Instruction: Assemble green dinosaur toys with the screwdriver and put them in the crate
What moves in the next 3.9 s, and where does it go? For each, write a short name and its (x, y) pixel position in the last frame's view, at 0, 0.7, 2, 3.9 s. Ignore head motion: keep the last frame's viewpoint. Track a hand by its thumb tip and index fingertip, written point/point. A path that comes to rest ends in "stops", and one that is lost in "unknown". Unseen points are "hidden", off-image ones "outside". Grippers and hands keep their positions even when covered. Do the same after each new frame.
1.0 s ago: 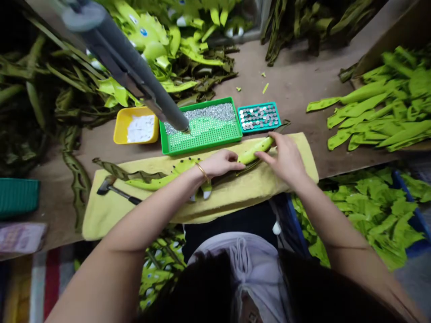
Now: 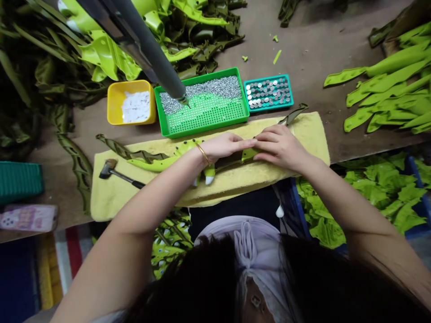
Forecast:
green dinosaur toy: (192, 156) (197, 154) (201, 149) (190, 150)
light green blade-shaped cover piece: (251, 153) (267, 133) (268, 123) (251, 148)
left hand: (258, 145)/(244, 154) (258, 152)/(251, 144) (263, 133)/(248, 137) (237, 151)/(238, 151)
right hand: (255, 158)/(249, 145) (259, 142)/(256, 144) (244, 140)/(241, 150) unknown

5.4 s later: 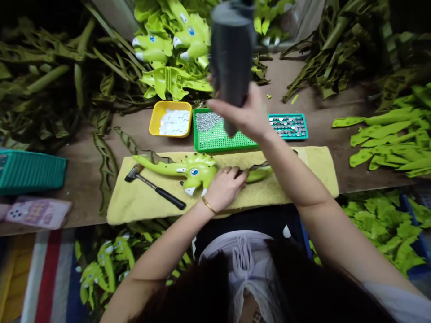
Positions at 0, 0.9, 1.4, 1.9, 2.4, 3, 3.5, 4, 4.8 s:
green dinosaur toy: (200, 170) (190, 168) (191, 168) (191, 167) (188, 167) stops
light green blade-shaped cover piece: (257, 175) (249, 164) (250, 164) (246, 166) (246, 164) (247, 165) (235, 170) (243, 165) (243, 164)
grey electric screwdriver: hidden (285, 85) (303, 147) (293, 109) (286, 85) (288, 87) (278, 93) (265, 100) (257, 106)
left hand: (245, 182)/(248, 170) (238, 174)/(237, 164) (238, 174)/(238, 164) (238, 173)/(234, 165) (229, 173)/(230, 166) (229, 174)/(227, 168) (224, 173)/(226, 169) stops

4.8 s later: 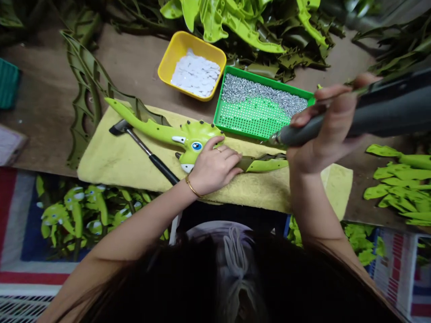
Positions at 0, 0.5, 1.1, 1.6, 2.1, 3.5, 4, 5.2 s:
green dinosaur toy: (200, 144) (201, 144) (203, 147) (215, 150) (216, 152) (226, 161) (226, 160) (228, 157)
light green blade-shaped cover piece: (267, 165) (256, 167) (259, 165) (265, 170) hidden hidden hidden hidden
grey electric screwdriver: (367, 109) (342, 149) (328, 71) (338, 120) (304, 200) (304, 128) (304, 77) (238, 215)
left hand: (241, 169)/(240, 161) (242, 168)/(241, 161) (188, 166)/(176, 157) (206, 164)/(189, 161) (208, 166)/(192, 164) (218, 179)/(209, 173) (218, 181)/(206, 168) (218, 184)/(207, 165)
right hand: (339, 101)/(357, 83) (270, 148)/(279, 127) (282, 77)/(290, 73) (303, 117)/(324, 83) (236, 191)/(251, 166) (264, 141)/(287, 103) (262, 92)/(282, 60) (208, 203)/(200, 165)

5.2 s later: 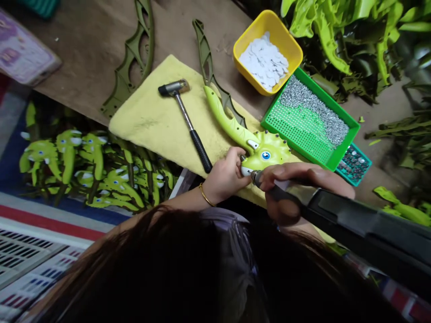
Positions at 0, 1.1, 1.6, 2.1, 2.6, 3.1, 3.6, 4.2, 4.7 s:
green dinosaur toy: (269, 156) (272, 158) (270, 162) (270, 159) (282, 165) (282, 164) (262, 164) (285, 169) (283, 171)
light green blade-shaped cover piece: hidden (339, 181) (341, 182) (343, 183) (346, 184) (343, 187) (327, 188) (348, 186) (347, 189)
grey electric screwdriver: (350, 224) (362, 128) (364, 184) (355, 204) (365, 119) (383, 145) (355, 165) (357, 117) (351, 118)
left hand: (249, 178)/(246, 157) (246, 132)/(230, 122) (250, 140)/(233, 132) (251, 139)/(235, 130) (251, 133)/(232, 129) (252, 133)/(235, 126) (250, 132)/(234, 125) (246, 124)/(229, 121) (244, 124)/(228, 122)
right hand: (272, 198)/(313, 166) (345, 98)/(379, 81) (302, 166)/(307, 130) (298, 164)/(324, 129) (330, 96)/(351, 87) (387, 108)/(420, 71) (274, 139)/(299, 105) (326, 87)/(348, 75) (315, 90)/(338, 76)

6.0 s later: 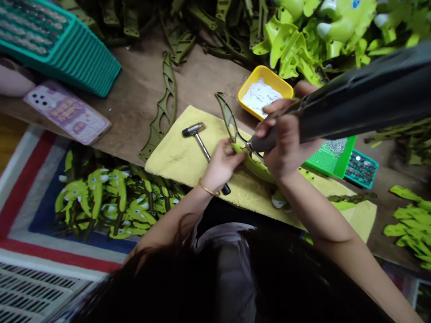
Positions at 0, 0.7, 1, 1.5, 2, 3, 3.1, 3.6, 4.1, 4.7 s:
green dinosaur toy: (279, 191) (284, 205) (161, 244) (151, 181) (155, 181) (187, 171) (185, 174) (137, 219) (152, 223) (184, 202)
light green blade-shaped cover piece: (342, 205) (347, 222) (251, 194) (188, 76) (188, 71) (210, 85) (208, 85) (163, 130) (196, 159) (216, 145)
grey electric screwdriver: (347, 103) (420, 133) (410, 119) (388, 90) stops
small black-handled hammer: (207, 155) (207, 155) (207, 155) (207, 155) (207, 155) (218, 153) (219, 152) (225, 151) (229, 162) (223, 196)
left hand: (248, 151)/(233, 142) (264, 205)/(261, 184) (145, 255)/(133, 240) (152, 211)/(140, 197) (154, 211)/(150, 198) (183, 212)/(185, 203) (179, 215)/(181, 205) (137, 248)/(128, 232) (145, 247)/(129, 232) (181, 223)/(167, 210)
right hand: (285, 123)/(299, 88) outside unknown

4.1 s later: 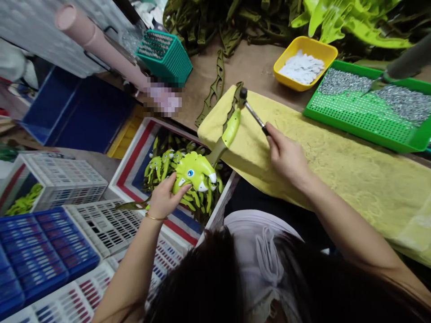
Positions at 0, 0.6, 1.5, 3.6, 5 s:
green dinosaur toy: (195, 172) (218, 161) (137, 174) hidden hidden
light green blade-shaped cover piece: (232, 127) (249, 110) (93, 123) hidden hidden
small black-handled hammer: (258, 119) (250, 149) (274, 121) (276, 132) (276, 132)
green dinosaur shell half: hidden hidden hidden outside (393, 163)
left hand: (189, 185)/(181, 175) (214, 175)/(206, 167) (158, 184)/(151, 186) (328, 177)/(361, 178) (382, 158)/(363, 147)
right hand: (269, 141)/(265, 124) (270, 169)/(260, 156) (285, 155)/(287, 134) outside outside/(429, 142)

